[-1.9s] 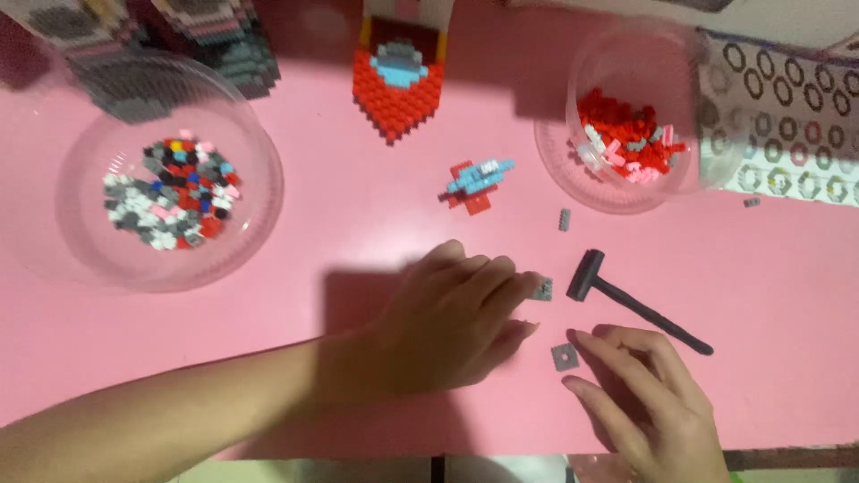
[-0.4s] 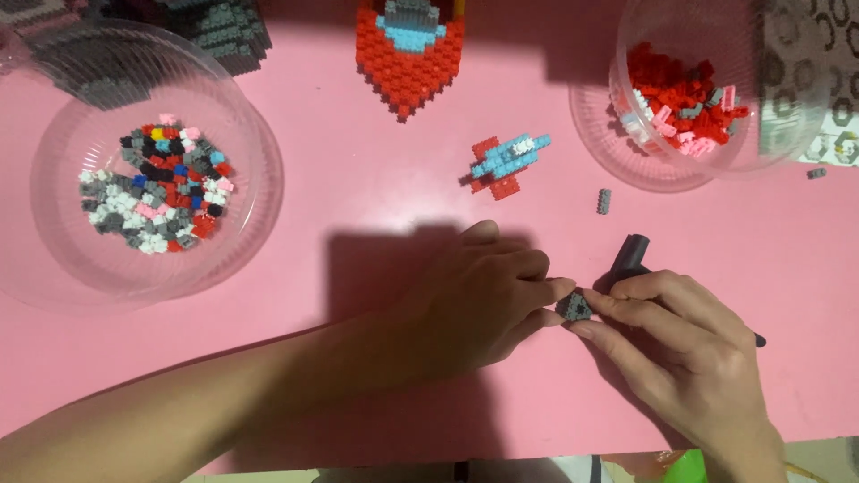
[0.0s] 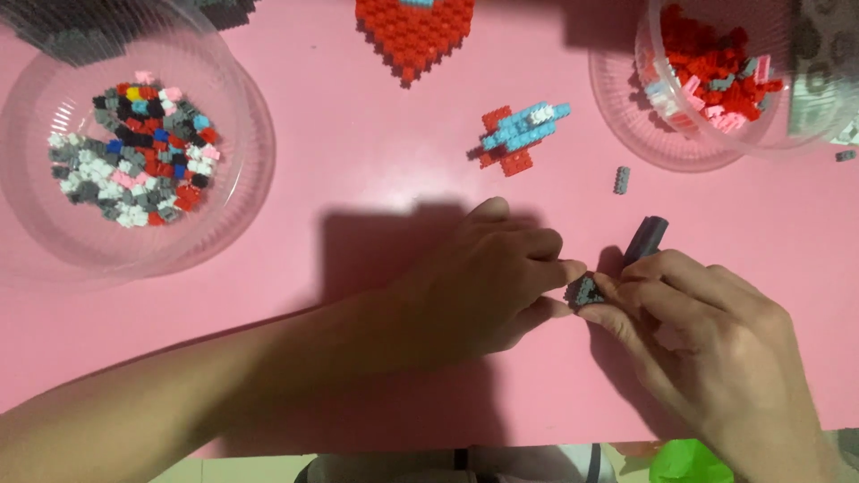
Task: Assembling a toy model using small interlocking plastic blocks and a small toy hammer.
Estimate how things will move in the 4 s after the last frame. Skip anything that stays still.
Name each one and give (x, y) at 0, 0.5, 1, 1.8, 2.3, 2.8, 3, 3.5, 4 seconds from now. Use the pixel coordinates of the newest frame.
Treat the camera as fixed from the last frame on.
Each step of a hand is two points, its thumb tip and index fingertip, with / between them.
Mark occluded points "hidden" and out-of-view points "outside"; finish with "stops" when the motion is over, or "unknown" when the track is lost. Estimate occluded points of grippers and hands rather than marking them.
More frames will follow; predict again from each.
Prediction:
gray square block stack: (578, 293) (600, 344) (582, 343) (601, 351) (580, 357) (574, 364) (574, 361) (593, 331) (583, 313)
left hand: (563, 320)/(583, 286) (571, 398)/(617, 336) (572, 347)/(577, 328) (570, 357)/(571, 330) (553, 359)/(548, 338) (535, 355)/(520, 353) (536, 354)/(516, 352) (570, 327)/(591, 313) (569, 332)/(571, 313)
right hand: (596, 312)/(616, 290) (625, 357)/(606, 318) (555, 347)/(602, 321) (582, 354)/(604, 311) (572, 366)/(613, 321) (561, 360)/(629, 369) (563, 362)/(625, 363) (580, 342)/(608, 307) (675, 343)/(723, 308)

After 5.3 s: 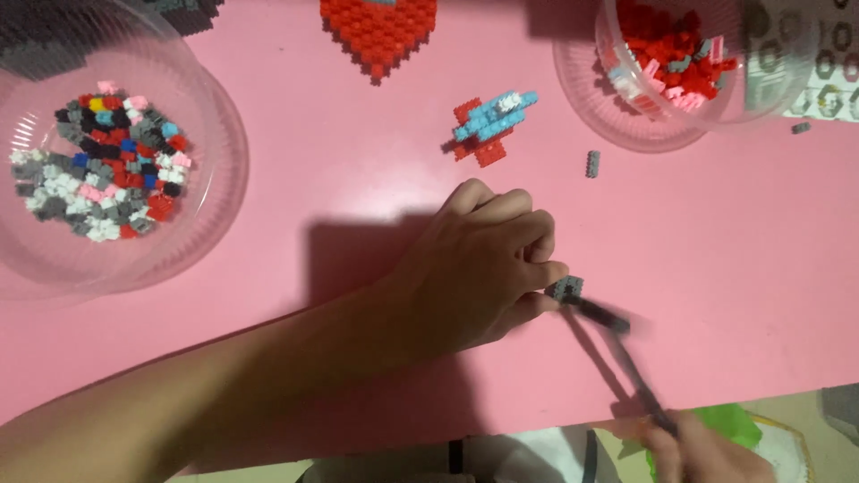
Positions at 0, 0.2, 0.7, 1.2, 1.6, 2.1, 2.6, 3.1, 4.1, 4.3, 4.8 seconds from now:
black toy hammer: (628, 366) (640, 367) (683, 357) (721, 354) (684, 251) (650, 224) stops
gray square block stack: (565, 288) (567, 293) (560, 296) (559, 289) (583, 291) (590, 310) (612, 315) (602, 307) (652, 296) (649, 284) (657, 145)
left hand: (551, 306)/(547, 292) (556, 312)/(548, 295) (553, 317)/(553, 296) (547, 311)/(547, 290) (570, 314)/(572, 281) (577, 336)/(581, 302) (591, 353)/(569, 311) (575, 329)/(555, 298) (589, 376)/(591, 358) (582, 359)/(614, 349) (540, 164)/(476, 37)
right hand: (663, 424)/(664, 416) (658, 428)/(662, 421) (665, 442)/(672, 436) (655, 411)/(654, 394) (703, 321)/(702, 319) (574, 316)/(598, 271) (609, 324)/(596, 290) (628, 332)/(593, 274) (626, 301)/(639, 265) (613, 290)/(644, 250) (637, 181)/(660, 121)

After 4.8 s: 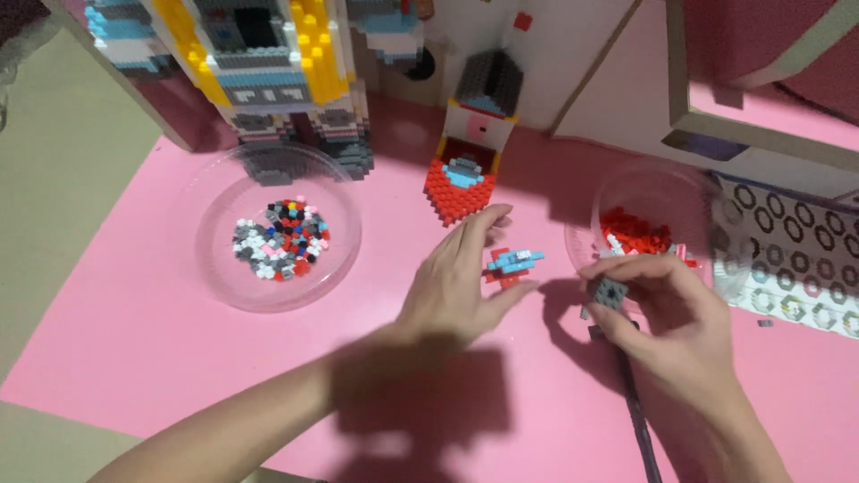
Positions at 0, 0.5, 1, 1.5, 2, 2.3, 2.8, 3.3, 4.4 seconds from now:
gray square block stack: (608, 293) (582, 312) (569, 303) (562, 299) (562, 299) (565, 307) (561, 309) (556, 316) (561, 310)
small red and blue block model: (511, 264) (518, 263) (528, 275) (529, 285) (525, 287) (527, 298) (529, 305) stops
left hand: (531, 287)/(503, 214) (510, 262)/(513, 232) (509, 261)/(534, 252) (521, 283)/(536, 256) (516, 303)/(523, 272) (519, 320)/(533, 281) (510, 319)/(538, 282) (504, 325)/(538, 297) (517, 326)/(536, 295)
right hand: (597, 313)/(609, 278) (578, 328)/(596, 286) (559, 320)/(578, 287) (554, 311)/(589, 285) (563, 321)/(575, 287) (578, 321)/(577, 292) (563, 325)/(568, 296) (558, 331)/(565, 303) (565, 323)/(573, 292)

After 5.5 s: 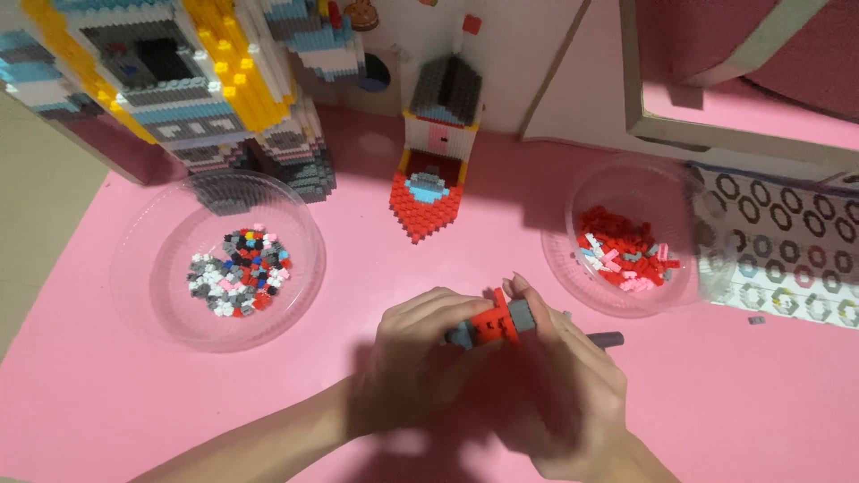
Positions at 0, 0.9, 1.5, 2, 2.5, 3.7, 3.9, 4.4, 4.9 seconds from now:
gray square block stack: (521, 315) (527, 302) (532, 314) (532, 309) (534, 312) hidden hidden (515, 354) (517, 363)
small red and blue block model: (489, 325) (490, 310) (505, 323) (508, 326) (516, 332) (512, 355) (512, 354) (507, 339) (508, 343)
left hand: (491, 348)/(489, 310) (499, 338)/(498, 299) (504, 336)/(520, 343) (505, 332)/(523, 349) (510, 355)/(526, 352) (509, 402)/(530, 356) (506, 387)/(523, 338) (498, 361)/(510, 318) (487, 362)/(504, 317)
right hand: (497, 354)/(537, 287) (493, 382)/(538, 285) (506, 347)/(538, 288) (489, 365)/(520, 286) (508, 377)/(526, 288) (496, 375)/(517, 312) (501, 377)/(521, 314) (543, 378)/(555, 319) (515, 378)/(526, 314)

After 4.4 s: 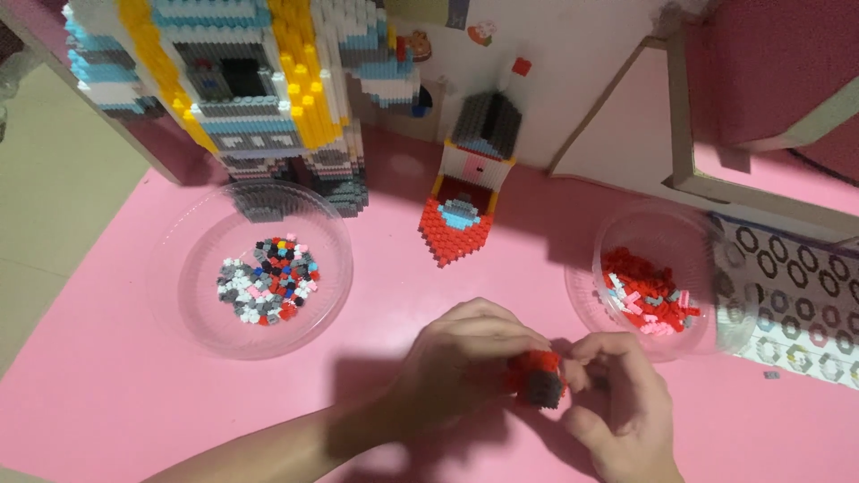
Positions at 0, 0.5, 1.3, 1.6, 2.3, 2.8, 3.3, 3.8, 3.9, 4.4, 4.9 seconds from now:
gray square block stack: (542, 389) (540, 397) (544, 376) (554, 358) (568, 361) (565, 368) (559, 366) (566, 364) (565, 366) (559, 372) (558, 371)
small red and blue block model: (536, 373) (532, 377) (518, 359) (522, 353) (529, 356) (526, 361) (521, 357) (527, 355) (525, 358) (521, 367) (520, 367)
left hand: (524, 395)/(540, 352) (512, 395)/(535, 351) (495, 377)/(517, 334) (488, 359)/(512, 331) (524, 378)/(502, 368) (524, 376)/(493, 379) (523, 374)/(492, 370) (528, 379)/(507, 367) (522, 389)/(532, 363) (523, 397)/(531, 376) (524, 399)/(537, 379)
right hand: (566, 415)/(577, 355) (534, 412)/(548, 348) (542, 396)/(558, 380) (545, 390)/(559, 364) (567, 376)/(561, 353) (563, 380)/(548, 381) (557, 379)/(551, 381) (564, 383)/(552, 359) (564, 383)/(553, 361) (559, 385)/(548, 368) (550, 383)/(544, 369)

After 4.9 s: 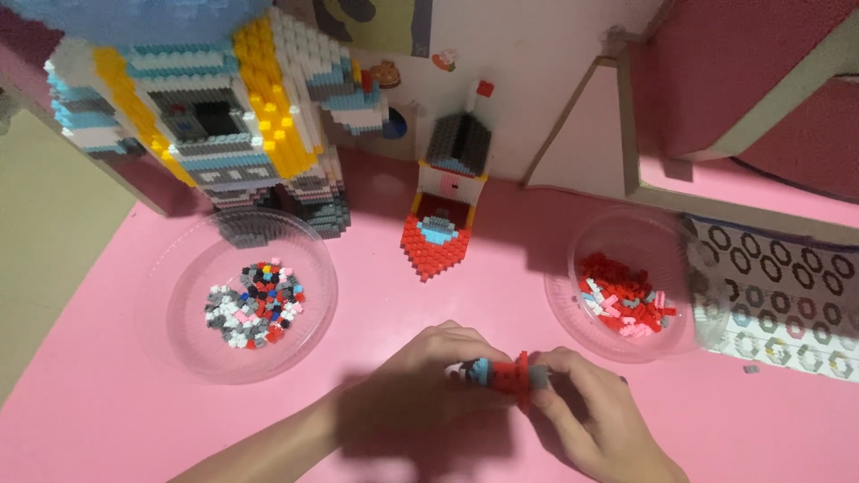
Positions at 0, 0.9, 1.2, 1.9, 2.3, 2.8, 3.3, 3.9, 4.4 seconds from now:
black toy hammer: (623, 414) (623, 414) (623, 414) (623, 414) (623, 414) (623, 414) (644, 471) (634, 482) (637, 476)
gray square block stack: (538, 378) (532, 392) (537, 397) hidden hidden hidden hidden hidden hidden
small red and blue block model: (502, 376) (506, 385) (512, 387) (512, 388) (516, 387) (522, 393) (518, 399) stops
left hand: (504, 407)/(516, 388) (479, 392)/(477, 379) (489, 398)/(503, 378) (518, 413)/(513, 382) (520, 416)/(514, 383) (524, 426)/(523, 392) (508, 443)/(516, 369) (500, 433)/(514, 377) (501, 424)/(516, 393)
right hand: (534, 390)/(528, 377) (534, 419)/(542, 381) (535, 425)/(544, 380) (531, 424)/(541, 377) (617, 471)/(646, 454) outside/(668, 479) outside outside outside

